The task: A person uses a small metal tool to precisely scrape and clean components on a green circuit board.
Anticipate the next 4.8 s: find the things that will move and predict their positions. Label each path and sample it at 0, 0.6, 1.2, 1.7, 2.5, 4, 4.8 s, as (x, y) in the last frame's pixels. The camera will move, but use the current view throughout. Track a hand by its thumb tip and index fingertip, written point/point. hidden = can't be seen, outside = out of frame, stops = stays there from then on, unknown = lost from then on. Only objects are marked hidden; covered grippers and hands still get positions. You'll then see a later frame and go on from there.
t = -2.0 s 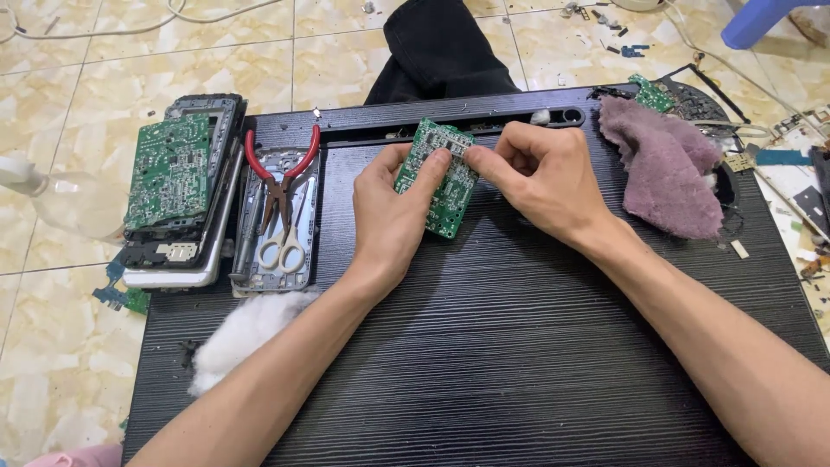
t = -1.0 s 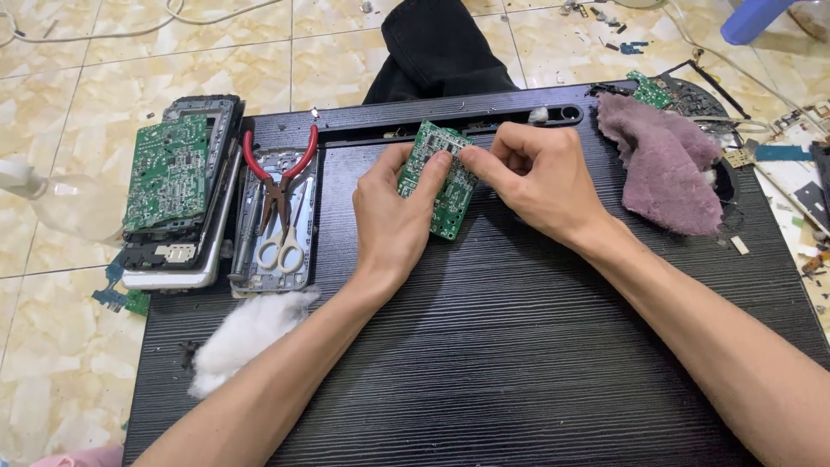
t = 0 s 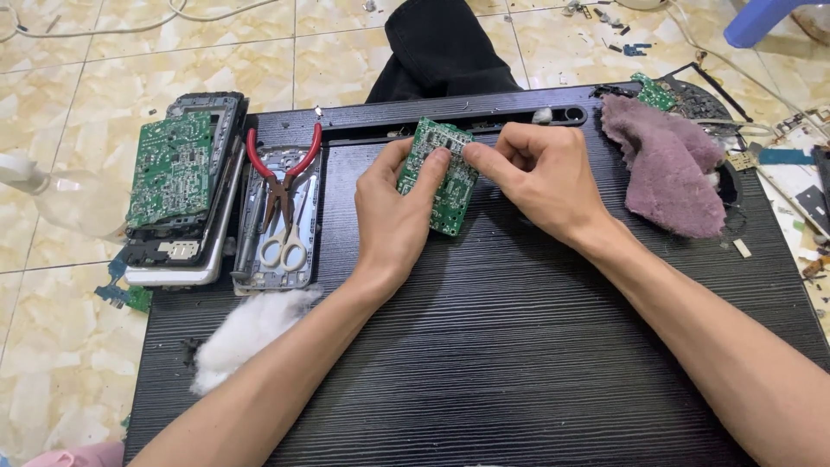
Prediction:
metal tweezers: (466, 149) (475, 158) (465, 152) (476, 159) (467, 154) (452, 159) (440, 160)
left hand: (446, 154)/(436, 143) (445, 156)/(437, 144) (445, 155)/(436, 145) (440, 155)/(431, 149) (444, 162)/(432, 132) (434, 164)/(428, 136) (430, 188)/(420, 143)
right hand: (470, 150)/(499, 185) (462, 152)/(502, 182) (464, 155)/(502, 184) (459, 157)/(498, 179) (466, 156)/(486, 181) (459, 163)/(479, 175) (455, 169)/(469, 186)

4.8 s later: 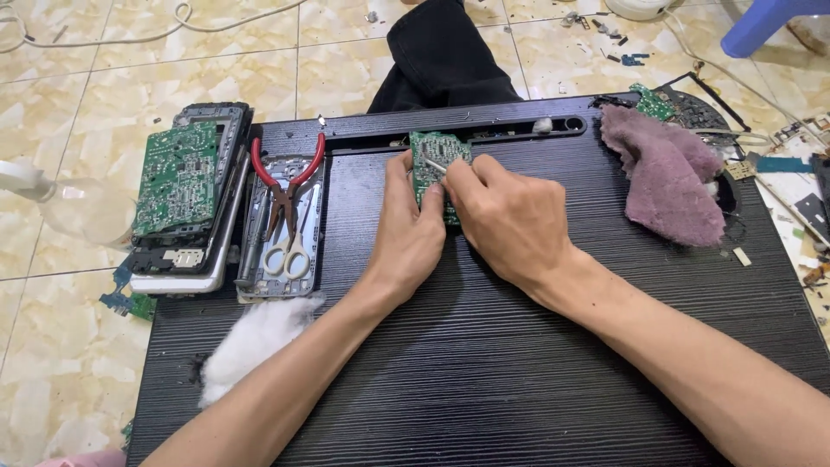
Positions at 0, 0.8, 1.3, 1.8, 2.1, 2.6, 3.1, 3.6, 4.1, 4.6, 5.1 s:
small green circuit board: (441, 178) (439, 178) (437, 178) (446, 175) (442, 186) (439, 188) (439, 188) (440, 187) (411, 144) (438, 156) (387, 147)
metal tweezers: (441, 167) (452, 168) (448, 166) (485, 154) (480, 162) (470, 172) (470, 168) (472, 166) (475, 151) (498, 122) (449, 137)
left hand: (431, 194)/(421, 151) (435, 194)/(425, 150) (435, 190)/(419, 151) (433, 182)/(424, 125) (454, 184)/(427, 136) (446, 177)/(435, 138) (449, 176)/(437, 137) (450, 177)/(438, 135) (420, 156)/(416, 102) (412, 158)/(442, 145) (392, 138)/(355, 104)
right hand: (456, 176)/(469, 192) (450, 173)/(478, 191) (448, 174)/(475, 187) (489, 163)/(491, 170) (483, 166)/(486, 183) (477, 171)/(479, 185) (476, 168)/(480, 189) (476, 166)/(482, 191) (482, 163)/(492, 187) (506, 127)/(503, 157) (469, 170)/(471, 109)

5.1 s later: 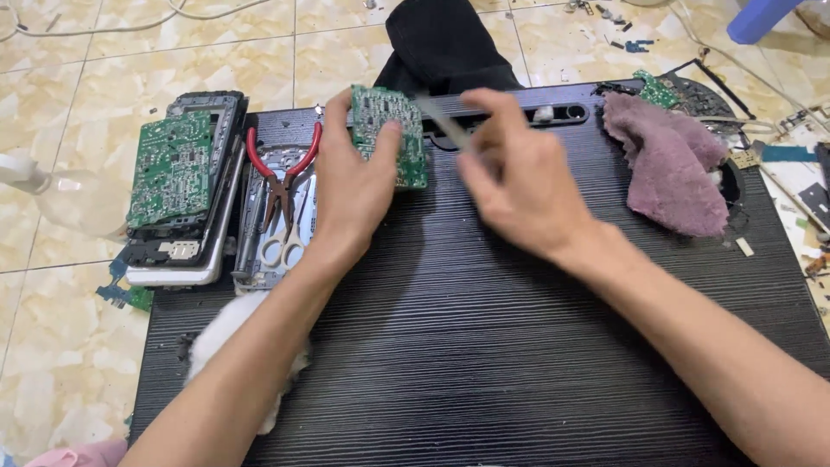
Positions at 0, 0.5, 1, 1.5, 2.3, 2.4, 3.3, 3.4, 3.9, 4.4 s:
small green circuit board: (388, 137) (361, 135) (326, 117) (337, 118) (416, 154) (419, 156) (441, 172) stops
metal tweezers: (450, 127) (403, 157) (381, 139) (387, 140) (447, 195) (444, 189) (533, 137) (543, 142) (536, 145) (530, 145)
purple cloth: (669, 161) (635, 139) (416, 243) (445, 179) (655, 188) (632, 176) stops
left hand: (392, 128)/(356, 93) (345, 118)/(345, 103) (309, 108)/(297, 115) (332, 105)/(309, 110) (409, 141)/(396, 128) (414, 143)/(395, 128) (438, 173)/(411, 109) (444, 180)/(412, 105) (450, 178)/(404, 99) (451, 177)/(412, 108)
right hand: (470, 161)/(472, 98) (622, 144)/(637, 101) (398, 293)/(379, 266) (456, 198)/(443, 162) (525, 155)/(525, 132) (438, 204)/(449, 169) (513, 154)/(495, 115) (514, 121)/(497, 128) (493, 141)/(492, 131) (482, 141)/(486, 130)

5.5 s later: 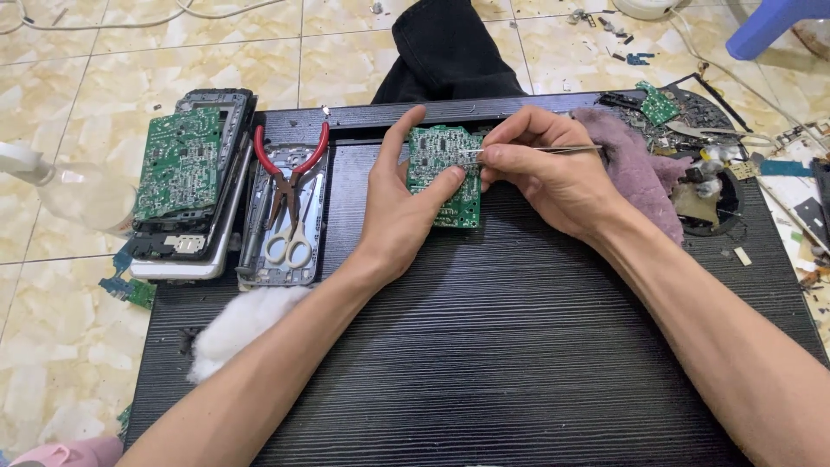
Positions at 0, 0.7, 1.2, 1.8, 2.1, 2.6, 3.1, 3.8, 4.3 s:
left hand: (457, 176)/(425, 109) (458, 173)/(420, 103) (453, 176)/(426, 119) (450, 175)/(430, 120) (451, 177)/(428, 128) (450, 177)/(428, 126) (452, 177)/(420, 105) stops

